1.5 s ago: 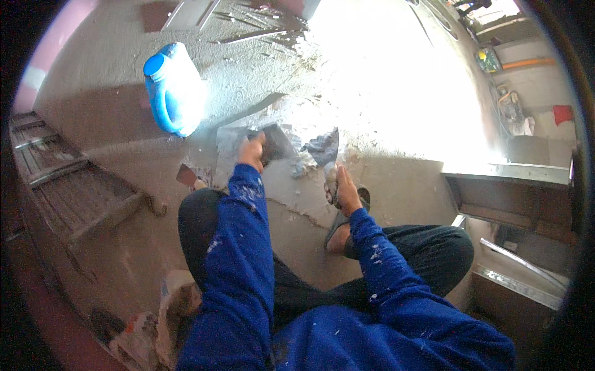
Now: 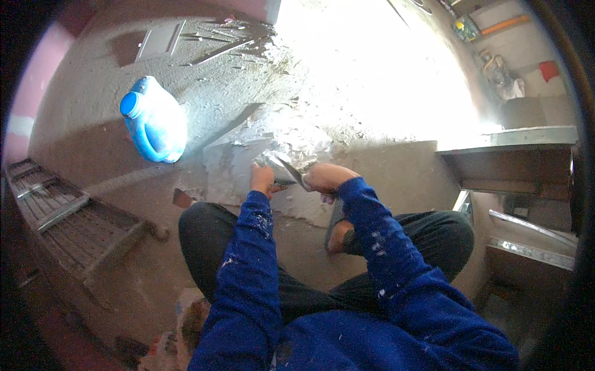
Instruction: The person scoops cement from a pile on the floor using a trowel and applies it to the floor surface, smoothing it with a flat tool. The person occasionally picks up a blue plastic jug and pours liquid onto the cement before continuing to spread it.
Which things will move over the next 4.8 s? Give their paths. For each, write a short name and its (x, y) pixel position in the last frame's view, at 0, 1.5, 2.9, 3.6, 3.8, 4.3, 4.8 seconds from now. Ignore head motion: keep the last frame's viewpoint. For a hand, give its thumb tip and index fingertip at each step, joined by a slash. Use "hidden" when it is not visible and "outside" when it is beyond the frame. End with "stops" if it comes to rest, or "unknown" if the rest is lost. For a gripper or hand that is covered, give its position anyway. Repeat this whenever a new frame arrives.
flat rectangular metal scraper: (279, 172) (219, 124) (195, 120) (208, 116) (217, 113) (209, 117) (209, 117)
putty knife trowel with handle: (292, 172) (278, 203) (288, 154) (296, 156) (282, 189) (318, 161) (328, 148)
left hand: (272, 168)/(266, 160) (205, 128)/(202, 119) (174, 129)/(173, 121) (190, 123)/(190, 120) (197, 120)/(198, 117) (189, 124)/(189, 121) (188, 125)/(189, 120)
right hand: (309, 181)/(319, 187) (283, 197)/(291, 195) (293, 159)/(307, 157) (308, 156)/(326, 154) (295, 188)/(295, 178) (333, 158)/(330, 147) (333, 160)/(335, 158)

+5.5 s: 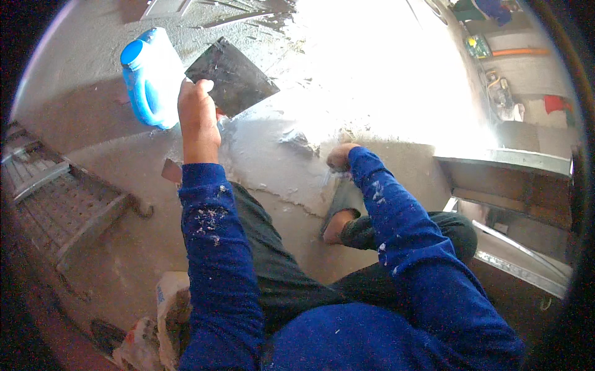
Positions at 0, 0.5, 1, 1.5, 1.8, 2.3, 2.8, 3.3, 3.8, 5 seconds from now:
flat rectangular metal scraper: (232, 78) (232, 74) (228, 73) (233, 74) (231, 73) (233, 73) (233, 76) (229, 81) (244, 78) (241, 80)
putty knife trowel with handle: (327, 158) (316, 138) (310, 142) (302, 154) (295, 137) (297, 141) (298, 135) (302, 133) (303, 128) (324, 128)
left hand: (208, 80)/(206, 78) (210, 79)/(209, 79) (206, 78)/(204, 77) (208, 78)/(206, 76) (207, 78)/(206, 76) (209, 78)/(209, 74) (209, 80)/(209, 78) (207, 85)/(206, 80) (222, 82)/(222, 77) (217, 84)/(217, 81)
right hand: (332, 166)/(338, 166) (310, 133)/(313, 139) (317, 157)/(322, 145) (309, 174)/(310, 164) (307, 156)/(305, 145) (312, 152)/(309, 147) (319, 150)/(312, 143) (321, 144)/(314, 138) (321, 138)/(321, 140) (330, 138)/(336, 142)

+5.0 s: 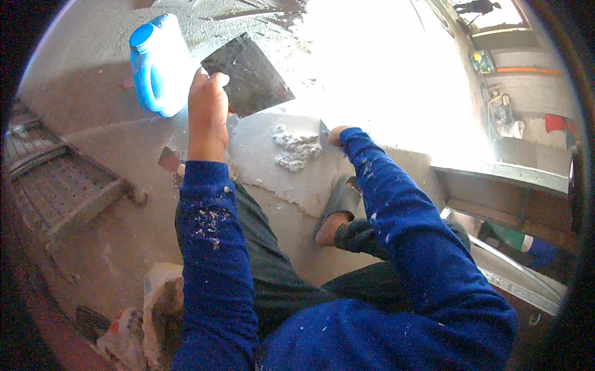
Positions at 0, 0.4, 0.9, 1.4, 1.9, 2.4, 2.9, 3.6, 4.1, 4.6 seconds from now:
putty knife trowel with handle: (324, 132) (309, 150) (319, 173) (294, 138) (294, 188) (285, 137) (303, 144) (302, 139) (298, 146) (296, 134)
left hand: (223, 77)/(223, 75) (223, 73)/(222, 70) (227, 73)/(226, 71) (228, 75)/(226, 71) (216, 75)/(215, 70) stops
right hand: (329, 142)/(335, 147) (311, 146)/(316, 154) (312, 167)/(314, 169) (304, 130)/(303, 138) (296, 173)/(298, 177) (292, 125)/(293, 128) (304, 158)/(305, 150) (309, 158)/(310, 151) (305, 162)/(302, 162) (304, 151)/(309, 153)

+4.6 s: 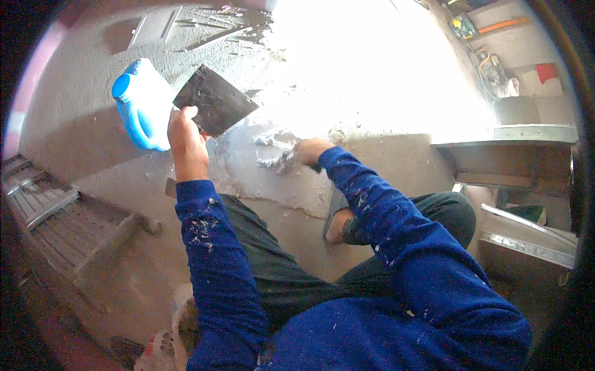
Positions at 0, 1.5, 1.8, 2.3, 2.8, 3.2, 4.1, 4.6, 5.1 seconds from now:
flat rectangular metal scraper: (215, 100) (207, 102) (205, 104) (210, 102) (209, 101) (211, 101) (213, 102) (214, 102) (204, 106)
putty knife trowel with handle: (286, 142) (277, 138) (269, 152) (271, 143) (268, 155) (286, 140) (294, 164) (285, 159) (289, 139)
left hand: (195, 109)/(192, 104) (185, 108)/(184, 104) (183, 111)/(183, 107) (190, 108)/(189, 104) (190, 107)/(189, 105) (189, 108)/(191, 106) (190, 107)/(190, 104) (190, 108)/(190, 104) (181, 114)/(180, 107)
right hand: (297, 157)/(302, 158) (287, 145)/(286, 145) (287, 162)/(285, 158) (295, 155)/(288, 152) (283, 158)/(284, 156) (300, 154)/(302, 153) (295, 155)/(301, 158) (301, 143)/(297, 150) (288, 127)/(289, 132)

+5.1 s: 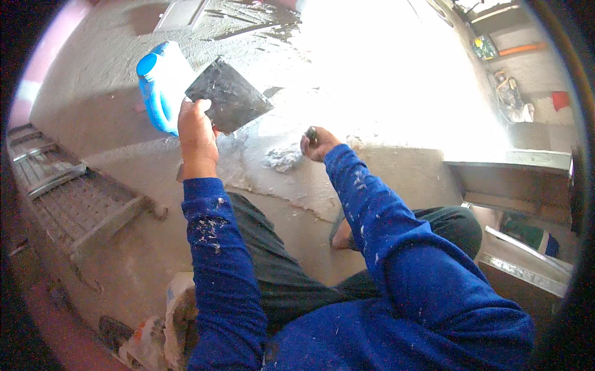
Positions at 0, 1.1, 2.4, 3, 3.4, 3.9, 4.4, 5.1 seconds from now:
flat rectangular metal scraper: (229, 96) (237, 90) (231, 94) (236, 92) (266, 89) (280, 134) (314, 135) (286, 160)
putty knife trowel with handle: (307, 139) (302, 138) (308, 140) (306, 137) (311, 140) (339, 145) (343, 138) (334, 140)
left hand: (205, 99)/(204, 94) (216, 94)/(214, 90) (210, 95)/(209, 90) (216, 95)/(217, 90) (244, 82)/(249, 75) (261, 117)/(244, 118) (295, 134)/(300, 126) (288, 171)/(274, 158)
right hand: (307, 127)/(307, 132) (310, 140)/(306, 140) (325, 150)/(320, 144) (318, 147)/(316, 139) (326, 153)/(323, 146) (352, 154)/(340, 158) (368, 149)/(349, 142) (349, 149)/(346, 140)

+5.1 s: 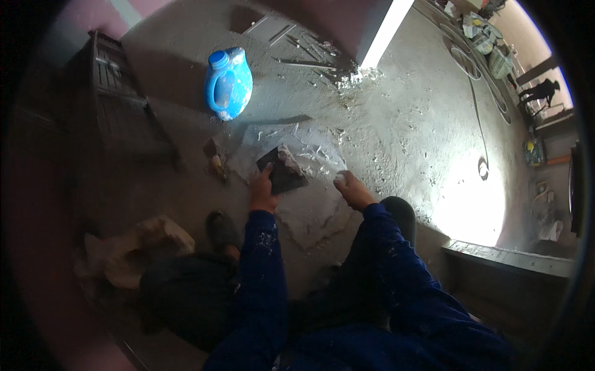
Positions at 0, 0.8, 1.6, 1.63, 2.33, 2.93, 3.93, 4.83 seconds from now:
flat rectangular metal scraper: (282, 170) (271, 179) (295, 159) (295, 159) (282, 178) (229, 184) (204, 183) (208, 180)
putty knife trowel with handle: (327, 171) (309, 164) (337, 183) (339, 183) (295, 160) (270, 135) (278, 188) (293, 204)
left hand: (279, 177)/(274, 165) (258, 179)/(261, 180) (287, 153)/(290, 144) (287, 153)/(289, 144) (279, 180)/(276, 177) (228, 192)/(225, 190) (202, 191)/(208, 192) (203, 186)/(205, 188)
right hand: (335, 183)/(340, 177) (321, 169)/(327, 176) (331, 164)/(331, 173) (331, 165)/(331, 172) (303, 161)/(324, 170) (278, 133)/(282, 131) (289, 184)/(284, 187) (307, 196)/(300, 200)

